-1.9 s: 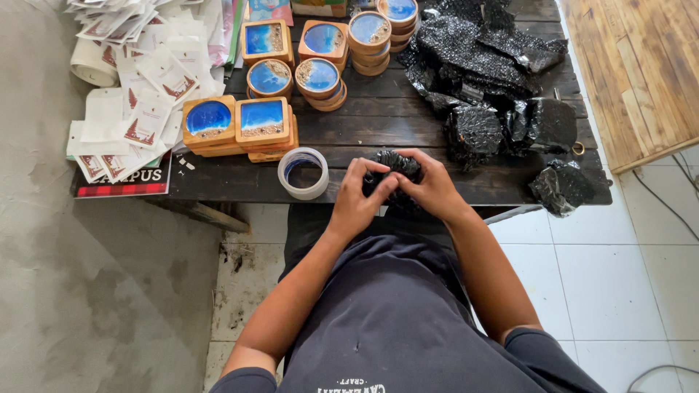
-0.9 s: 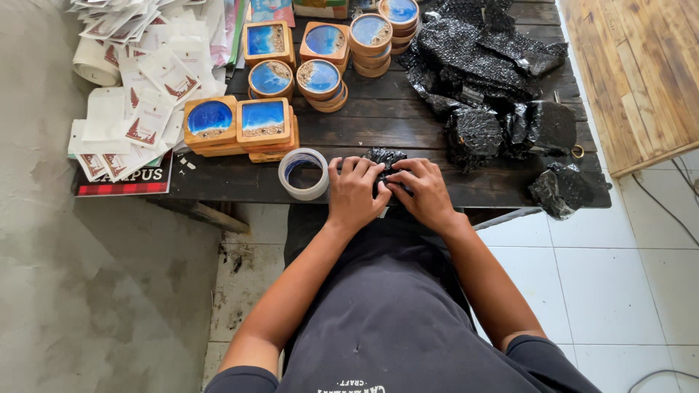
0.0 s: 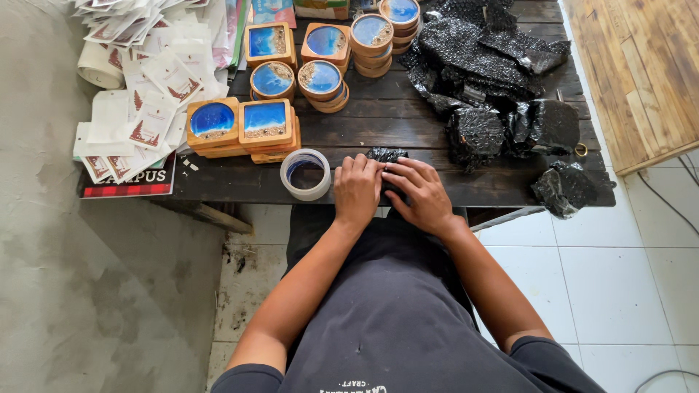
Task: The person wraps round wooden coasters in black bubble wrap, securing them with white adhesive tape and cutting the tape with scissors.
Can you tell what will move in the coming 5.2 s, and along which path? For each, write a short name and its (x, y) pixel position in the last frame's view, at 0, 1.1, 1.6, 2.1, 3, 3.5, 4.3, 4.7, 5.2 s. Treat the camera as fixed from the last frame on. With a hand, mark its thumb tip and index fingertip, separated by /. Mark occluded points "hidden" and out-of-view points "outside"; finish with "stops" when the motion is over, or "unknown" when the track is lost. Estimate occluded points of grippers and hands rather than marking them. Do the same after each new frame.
roll of white adhesive tape: (306, 175) (304, 176) (376, 213) (389, 186) (375, 219) (380, 211) (383, 210) stops
left hand: (380, 172)/(379, 168) (328, 191)/(277, 166) (366, 242)/(357, 184) (357, 187)/(361, 167) (338, 199)/(384, 203) (346, 203)/(372, 188) (375, 204)/(381, 201) (372, 206)/(382, 205) (370, 205)/(384, 206)
right hand: (386, 192)/(383, 176) (402, 183)/(400, 166) (398, 234)/(392, 173) (406, 203)/(419, 173) (383, 246)/(394, 231) (390, 238)/(403, 225) (387, 228)/(393, 222) (387, 228)/(394, 228) (387, 227)/(397, 230)

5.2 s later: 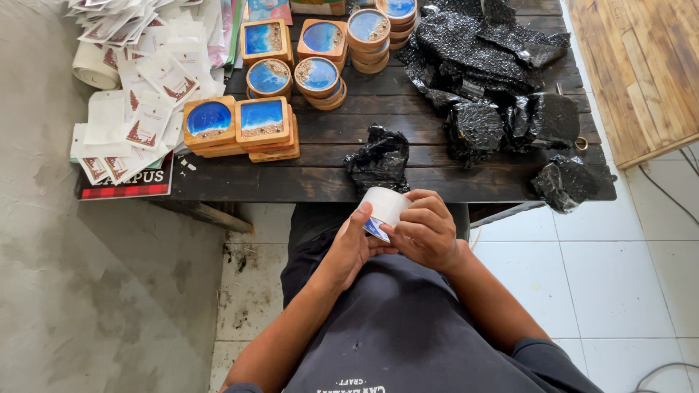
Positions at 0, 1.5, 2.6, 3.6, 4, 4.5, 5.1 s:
roll of white adhesive tape: (383, 212) (385, 211) (362, 200) (384, 167) (382, 188) (380, 207) (370, 218)
left hand: (368, 203)/(382, 203) (365, 199)/(385, 210) (373, 229)/(329, 175) (368, 194)/(352, 162) (365, 190)/(362, 187) (353, 202)/(355, 201) (364, 195)/(358, 195)
right hand: (384, 224)/(394, 228) (384, 225)/(412, 228) (396, 208)/(400, 212) (392, 205)/(399, 192) (388, 220)/(399, 208) (389, 219)/(399, 218) (468, 183)/(464, 183)

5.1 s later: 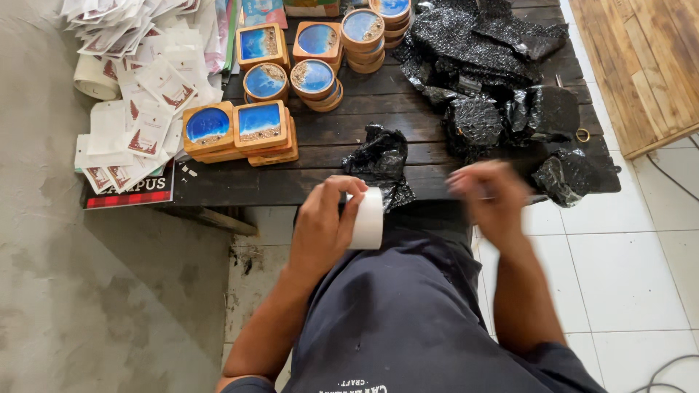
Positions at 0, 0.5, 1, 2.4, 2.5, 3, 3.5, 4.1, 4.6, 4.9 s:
roll of white adhesive tape: (366, 218) (324, 179) (319, 180) (320, 180) (320, 179) (318, 179) (321, 179) (322, 178) (321, 172) (337, 169)
gold-handled scissors: (580, 131) (577, 127) (584, 117) (381, 165) (380, 165) (540, 114) (580, 129) (570, 134) stops
left hand: (360, 196)/(353, 196) (315, 165)/(311, 167) (313, 161)/(306, 163) (312, 160)/(307, 160) (312, 159)/(307, 160) (318, 161)/(304, 160) (318, 157)/(306, 158) (317, 157)/(305, 157) (318, 159)/(306, 159) (330, 161)/(308, 126)
right hand: (464, 180)/(461, 180) (577, 137)/(579, 130) (583, 134)/(590, 137) (412, 180)/(412, 165) (415, 180)/(411, 168) (532, 141)/(543, 113) (577, 137)/(585, 138) (437, 159)/(433, 165) (329, 179)/(335, 185) (341, 176)/(354, 182)

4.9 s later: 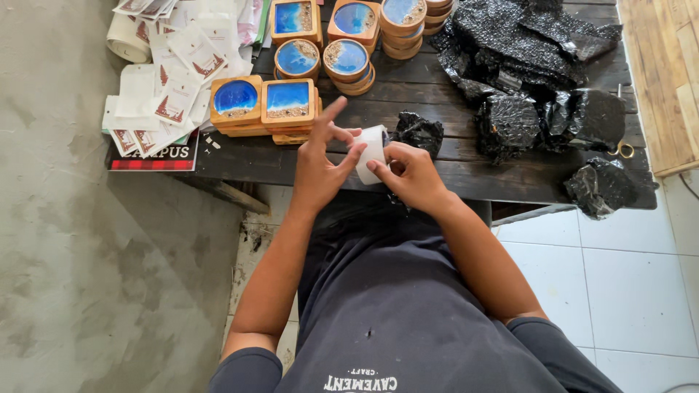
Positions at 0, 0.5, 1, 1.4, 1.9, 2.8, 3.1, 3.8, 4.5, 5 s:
coaster in black bubble wrap: (418, 135) (418, 135) (418, 135) (418, 135) (418, 135) (410, 161) (411, 164) (416, 169) (413, 172) (411, 158)
roll of white adhesive tape: (372, 155) (385, 157) (487, 162) (472, 163) (486, 160) stops
small strip of clear tape: hidden (357, 132) (328, 145) (379, 169) (423, 181) (415, 67) (417, 85) (419, 94) (422, 105) (428, 135)
left hand: (364, 146)/(348, 106) (359, 131)/(358, 136) (326, 138)/(326, 138) (378, 164)/(379, 154) (412, 179)/(412, 160) (402, 155)/(396, 120) (400, 159)/(402, 139) (404, 156)/(401, 149) (394, 219)/(406, 157) (398, 182)/(406, 160)
right hand: (372, 163)/(383, 170) (380, 168)/(401, 179) (475, 185)/(489, 181) (457, 184)/(462, 168) (436, 182)/(438, 186) (425, 145)/(415, 80) (420, 158)/(416, 100) (418, 161)/(419, 110) (425, 168)/(420, 121) (416, 186)/(425, 146)

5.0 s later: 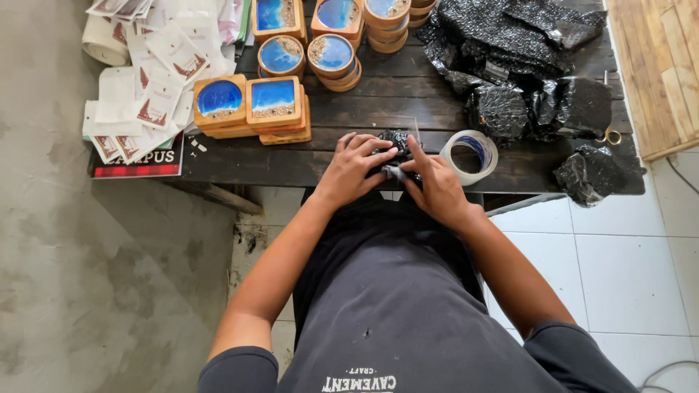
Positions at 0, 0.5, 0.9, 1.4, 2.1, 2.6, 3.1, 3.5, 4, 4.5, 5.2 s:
small strip of clear tape: (415, 129) (408, 147) (398, 148) (394, 150) hidden hidden hidden hidden hidden hidden hidden
left hand: (387, 178)/(395, 155) (394, 159)/(391, 155) (392, 160)/(390, 156) (391, 159)/(390, 156) (393, 156)/(389, 157) (393, 157)/(389, 157) (394, 156)/(388, 154) (393, 156)/(388, 140) (394, 154)/(397, 143) (392, 152)/(395, 146) (387, 151)/(390, 142)
right hand: (406, 181)/(412, 140) (412, 152)/(417, 146) (405, 157)/(410, 151) (403, 163)/(409, 151) (406, 144)/(410, 140) (399, 152)/(402, 146) (401, 149)/(408, 144) stops

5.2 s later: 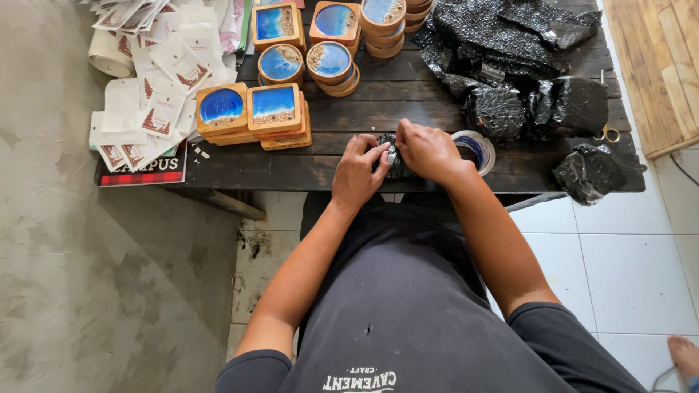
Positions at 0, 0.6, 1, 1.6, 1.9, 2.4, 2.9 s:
coaster in black bubble wrap: (392, 157) (396, 155) (393, 160) (395, 180) (392, 160) (510, 98) (506, 97)
left hand: (385, 153)/(388, 145) (402, 175)/(393, 139) (377, 158)/(377, 182) (397, 175)/(397, 148) (380, 157)/(373, 134) (381, 172)/(383, 151) (368, 172)/(372, 155)
right hand: (400, 148)/(406, 141) (413, 135)/(407, 125) (408, 149)/(406, 125) (409, 159)/(408, 166) (410, 172)/(422, 137) (519, 105)/(529, 78) (494, 117)/(502, 88)

